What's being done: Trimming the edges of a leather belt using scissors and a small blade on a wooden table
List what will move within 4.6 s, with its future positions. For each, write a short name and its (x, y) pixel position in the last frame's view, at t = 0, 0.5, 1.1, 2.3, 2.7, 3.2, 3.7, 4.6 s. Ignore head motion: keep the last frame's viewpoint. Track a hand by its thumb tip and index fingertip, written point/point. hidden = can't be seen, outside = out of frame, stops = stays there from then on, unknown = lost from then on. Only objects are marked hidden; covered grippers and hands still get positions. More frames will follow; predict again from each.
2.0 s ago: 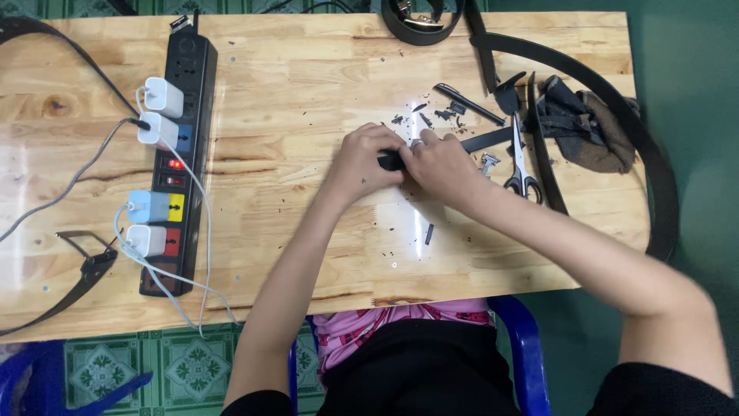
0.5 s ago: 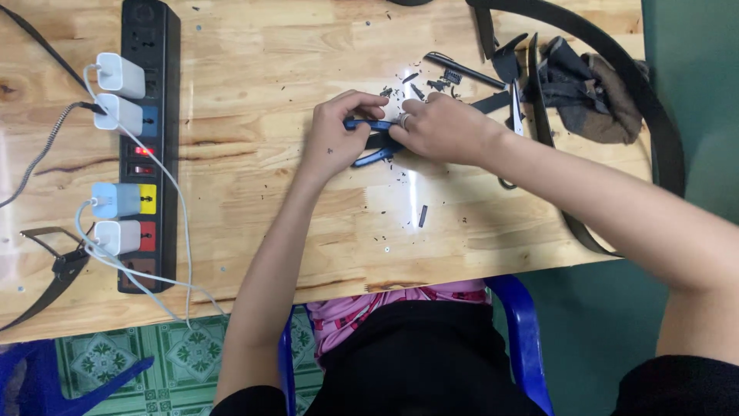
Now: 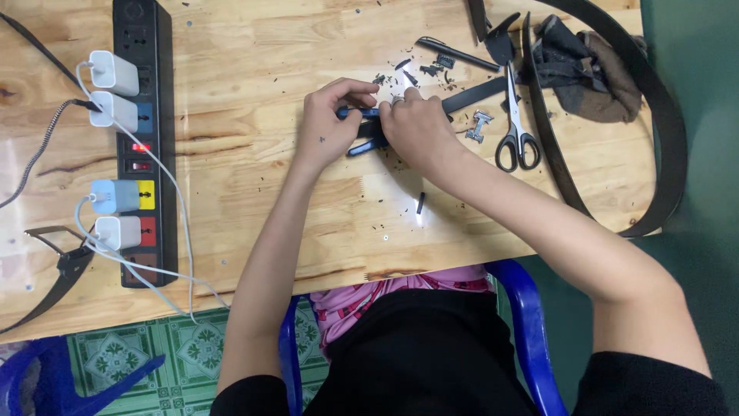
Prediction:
black leather belt strap without buckle: (369, 128) (376, 127) (370, 132) (413, 110) (410, 109) (419, 111) (417, 106) (417, 117)
blue-handled cutting pliers: (367, 127) (366, 131) (372, 134) (386, 105) stops
left hand: (352, 115)/(378, 90) (359, 118)/(382, 98) (356, 118)/(381, 97) (404, 121)/(409, 107) (404, 121)/(407, 102) (414, 123)/(419, 106) (403, 121)/(407, 113) (408, 127)/(405, 124)
right hand: (402, 124)/(398, 120) (395, 122)/(389, 108) (396, 133)/(381, 122) (429, 120)/(428, 117) (430, 126)/(432, 126) (424, 120)/(428, 118) (419, 119)/(423, 113) (413, 126)/(424, 122)

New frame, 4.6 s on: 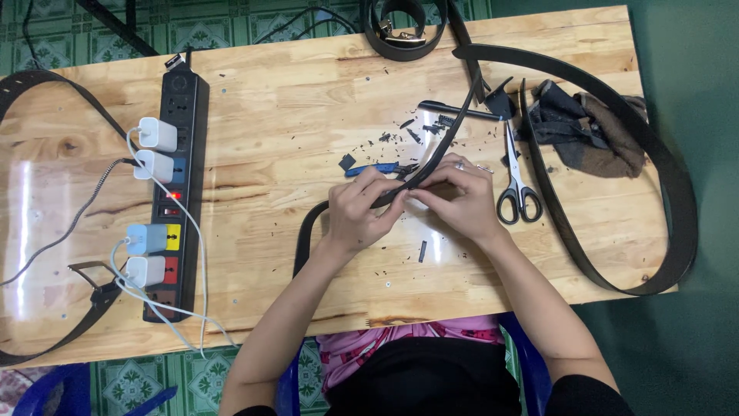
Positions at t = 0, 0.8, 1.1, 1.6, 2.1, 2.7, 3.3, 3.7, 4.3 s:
metal belt buckle with prong: hidden (433, 191) hidden hidden hidden hidden (441, 230) stops
right hand: (411, 188)/(420, 184) (420, 183)/(411, 197) (418, 185)/(412, 201) (417, 185)/(422, 206) (417, 187)/(428, 209) (417, 184)/(429, 209) (416, 186)/(434, 209) (414, 186)/(427, 213) (414, 186)/(435, 209)

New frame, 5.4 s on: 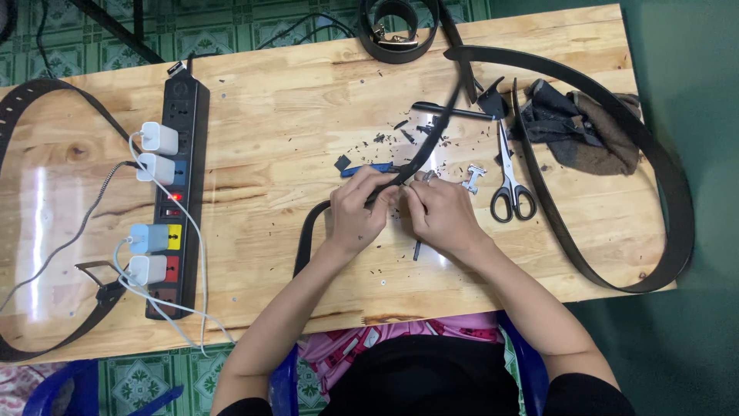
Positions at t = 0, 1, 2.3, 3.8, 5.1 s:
right hand: (409, 188)/(420, 210) (404, 187)/(418, 213) (407, 184)/(421, 212) (406, 187)/(404, 202) (399, 181)/(412, 189)

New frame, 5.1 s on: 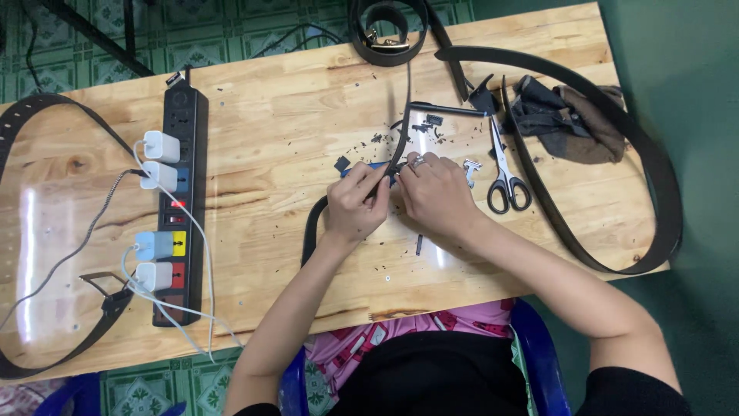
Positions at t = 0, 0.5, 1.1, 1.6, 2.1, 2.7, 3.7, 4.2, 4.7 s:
black leather belt strap without buckle: (394, 162) (369, 160) (385, 176) (365, 160) (347, 151) (341, 157) (349, 158) (349, 153) (366, 155)
black-handled scissors: (502, 169) (502, 169) (497, 162) (501, 193) (501, 193) (425, 145) (417, 139) (420, 160) (405, 166)
left hand: (383, 175)/(391, 167) (363, 167)/(369, 160) (390, 183)/(378, 169) (376, 164)/(364, 161) (360, 151)/(351, 156) (358, 155)/(349, 158) (366, 159)/(356, 160) (360, 151)/(359, 145) (369, 162)/(368, 153)
right hand: (400, 176)/(412, 183) (420, 164)/(433, 167) (484, 197)/(497, 180) (517, 207)/(521, 182) (502, 206)/(500, 197) (415, 159)/(422, 156) (427, 131)/(424, 122) (415, 171)/(414, 163) (411, 173)/(406, 167)

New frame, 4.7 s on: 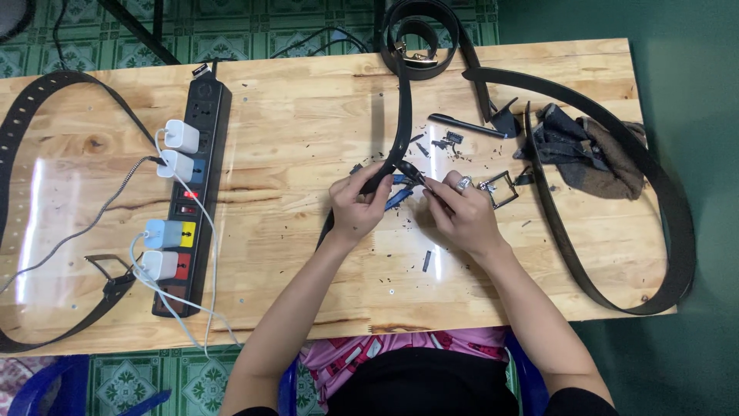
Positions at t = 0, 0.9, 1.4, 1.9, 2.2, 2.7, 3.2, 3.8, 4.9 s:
black leather belt strap without buckle: (387, 169) (395, 157) (402, 163) (429, 181) (411, 189) (407, 200) (406, 187) (398, 193) (383, 198)
black-handled scissors: (424, 183) (418, 185) (424, 187) (438, 193) (436, 186) (435, 190) (465, 182) (435, 181) (418, 186)
left hand: (390, 175)/(390, 167) (386, 169)/(393, 158) (394, 173)/(403, 160) (402, 185)/(404, 179) (401, 185)/(396, 168) (401, 193)/(393, 187) (395, 188)/(396, 183) (403, 200)/(400, 188) (397, 206)/(392, 189)
right hand: (429, 191)/(425, 185) (432, 191)/(424, 186) (442, 191)/(431, 188) (458, 207)/(453, 205) (449, 198)/(452, 196) (446, 194)/(451, 199) (479, 193)/(479, 193) (446, 189)/(454, 186) (437, 182)/(440, 188)

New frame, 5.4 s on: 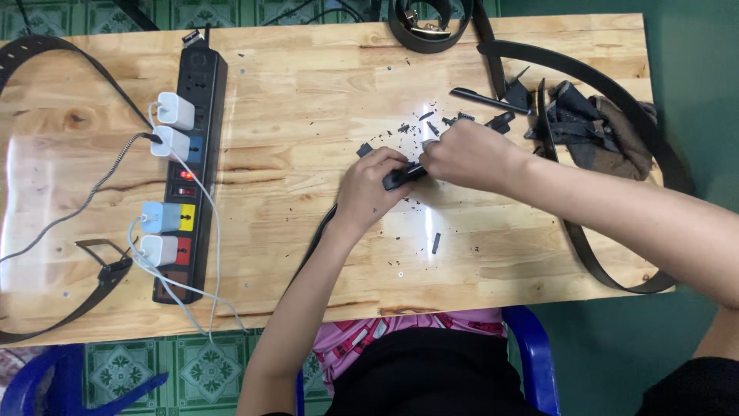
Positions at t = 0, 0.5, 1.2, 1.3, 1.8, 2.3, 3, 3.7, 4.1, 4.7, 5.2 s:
black leather belt strap without buckle: (393, 180) (392, 180) (392, 180) (393, 179) (398, 179) (405, 178) (406, 177) (399, 179) (389, 183) (385, 184) (381, 192)
black-handled scissors: (420, 169) (420, 168) (418, 181) (418, 184) (445, 161) (538, 130) (502, 161) (440, 159) (413, 178) (400, 184) (404, 184)
left hand: (414, 186)/(405, 171) (412, 188)/(402, 172) (409, 192)/(406, 173) (409, 192)/(406, 173) (416, 188)/(407, 172) (418, 186)/(407, 176) (416, 186)/(407, 173) (414, 187)/(404, 171) (403, 185)/(401, 172) (396, 194)/(396, 178) (381, 201)/(374, 185)
right hand: (447, 155)/(448, 164) (442, 166)/(436, 158) (438, 159)/(437, 161) (435, 158)/(434, 160) (470, 148)/(455, 150) (554, 119)/(539, 124) (500, 170)/(507, 166) (455, 168)/(461, 165) (449, 162)/(443, 168) (429, 165)/(438, 173) (441, 166)/(441, 174)

